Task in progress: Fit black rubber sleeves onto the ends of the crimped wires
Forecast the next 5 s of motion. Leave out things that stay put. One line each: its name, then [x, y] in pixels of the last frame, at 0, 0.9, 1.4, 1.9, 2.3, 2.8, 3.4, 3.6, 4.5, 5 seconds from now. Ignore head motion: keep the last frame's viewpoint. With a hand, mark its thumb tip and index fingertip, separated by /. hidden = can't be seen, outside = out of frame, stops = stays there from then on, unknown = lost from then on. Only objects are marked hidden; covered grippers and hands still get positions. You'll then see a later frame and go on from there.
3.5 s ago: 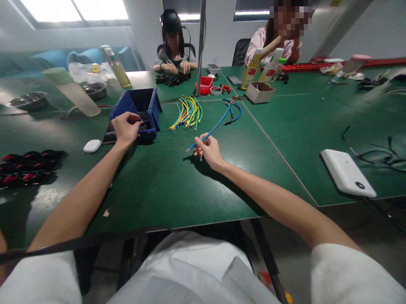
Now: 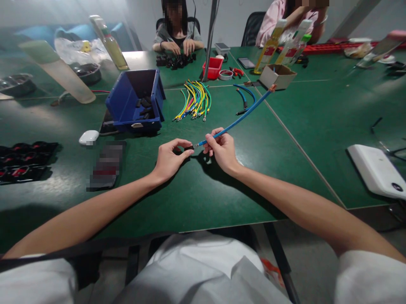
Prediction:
blue crimped wire: [241, 119] [237, 121] [238, 121] [235, 123] [236, 123] [232, 127] [234, 127] [236, 128] [231, 130] [233, 131]
right hand: [206, 134]/[211, 137] [205, 135]/[210, 138] [204, 136]/[209, 139] [203, 136]/[209, 138] [202, 138]/[208, 139] [201, 139]/[207, 141] [200, 141]/[205, 142] [199, 141]/[205, 143] [200, 140]/[206, 142] [204, 138]/[206, 142]

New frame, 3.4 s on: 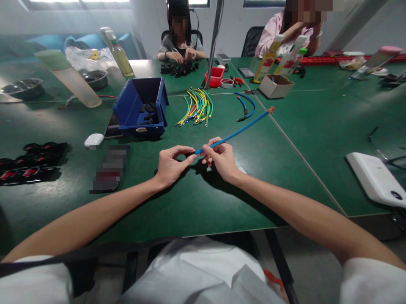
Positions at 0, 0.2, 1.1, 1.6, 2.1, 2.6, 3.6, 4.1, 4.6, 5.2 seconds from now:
blue crimped wire: [236, 133] [237, 134] [233, 136] [235, 137] [233, 136] [232, 138] [232, 140] [229, 136] [224, 132] [222, 133]
black rubber sleeve: [191, 154] [191, 154] [193, 154] [193, 153] [192, 152] [192, 152] [193, 153] [194, 154] [199, 156] [202, 159]
left hand: [196, 157]/[194, 152] [196, 157]/[194, 152] [196, 158]/[196, 151] [197, 157]/[196, 152] [196, 157]/[196, 151] [197, 157]/[196, 151] [196, 158]/[196, 151] [196, 158]/[197, 152] [199, 161]/[206, 161] [201, 164]/[207, 163]

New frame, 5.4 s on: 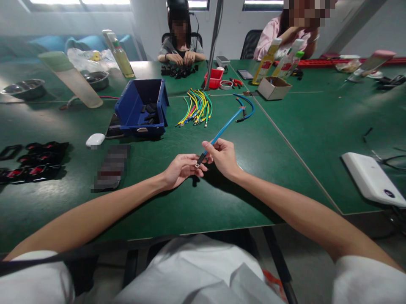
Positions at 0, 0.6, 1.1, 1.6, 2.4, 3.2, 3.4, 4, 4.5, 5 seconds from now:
blue crimped wire: [221, 132] [221, 132] [223, 124] [223, 123] [223, 123] [221, 121] [221, 120] [220, 118] [225, 116] [228, 114]
black rubber sleeve: [202, 158] [200, 155] [200, 152] [201, 151] [201, 152] [202, 153] [201, 153] [203, 152] [207, 147] [210, 144]
left hand: [200, 164]/[206, 163] [199, 161]/[201, 159] [198, 160]/[201, 152] [200, 159]/[203, 151] [201, 159]/[202, 152] [202, 161]/[203, 154] [202, 161]/[203, 154] [202, 162]/[204, 154] [184, 134]/[187, 132] [152, 118]/[152, 119]
right hand: [203, 143]/[207, 150] [204, 141]/[205, 148] [204, 140]/[204, 137] [205, 139]/[208, 136] [205, 140]/[208, 137] [205, 140]/[212, 127] [204, 141]/[211, 128] [205, 139]/[212, 124] [210, 134]/[219, 119] [214, 131]/[222, 117]

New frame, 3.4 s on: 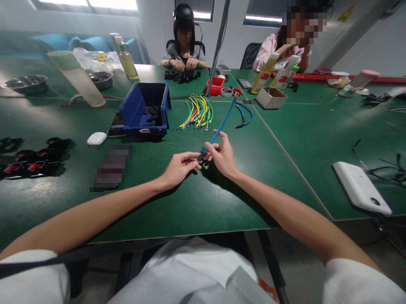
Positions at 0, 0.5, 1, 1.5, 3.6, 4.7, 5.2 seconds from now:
blue crimped wire: [222, 125] [226, 123] hidden hidden [232, 85] [231, 108] [232, 108]
black rubber sleeve: [202, 155] [204, 154] [208, 150] [211, 148] [234, 115] hidden hidden
left hand: [202, 163]/[204, 156] [203, 164]/[205, 156] [187, 137]/[189, 134] [155, 119]/[155, 120] [148, 121]/[155, 120] [149, 122]/[154, 116] [149, 122]/[153, 116]
right hand: [206, 144]/[212, 132] [207, 142]/[213, 128] [211, 137]/[220, 124] [215, 135]/[222, 122] [234, 109]/[233, 106] [239, 121]/[239, 120] [241, 121]/[242, 120]

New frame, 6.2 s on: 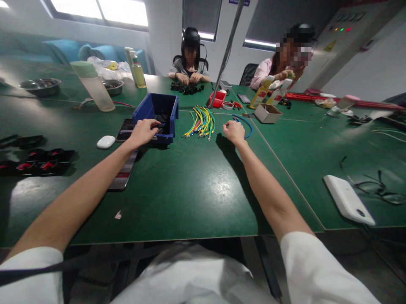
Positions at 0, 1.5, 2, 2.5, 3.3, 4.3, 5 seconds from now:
green-yellow crimped wire: hidden [211, 122] [215, 128] [216, 146] [223, 150] [227, 153] [227, 153]
black rubber sleeve: hidden hidden hidden hidden [158, 126] [188, 144] [193, 156]
right hand: [225, 126]/[226, 127] [213, 127]/[214, 130] [214, 128]/[213, 134] [206, 155]/[215, 152] [208, 154]/[213, 154] [213, 151]/[216, 155] [215, 149]/[220, 153]

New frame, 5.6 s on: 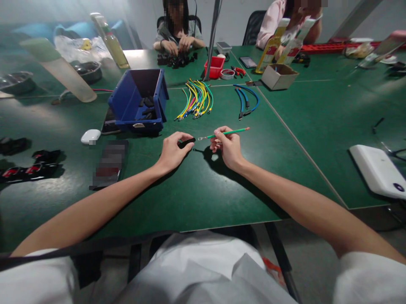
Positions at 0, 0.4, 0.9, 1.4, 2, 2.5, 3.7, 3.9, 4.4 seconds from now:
green-yellow crimped wire: [224, 133] [222, 134] [221, 135] [220, 134] [219, 134] [217, 135] [212, 137] stops
right hand: [213, 129]/[216, 134] [211, 132]/[215, 134] [209, 133]/[214, 135] [208, 134]/[213, 136] [207, 134]/[215, 135] [207, 135]/[212, 136] [211, 131]/[214, 135] [211, 131]/[215, 135] [208, 133]/[213, 137]

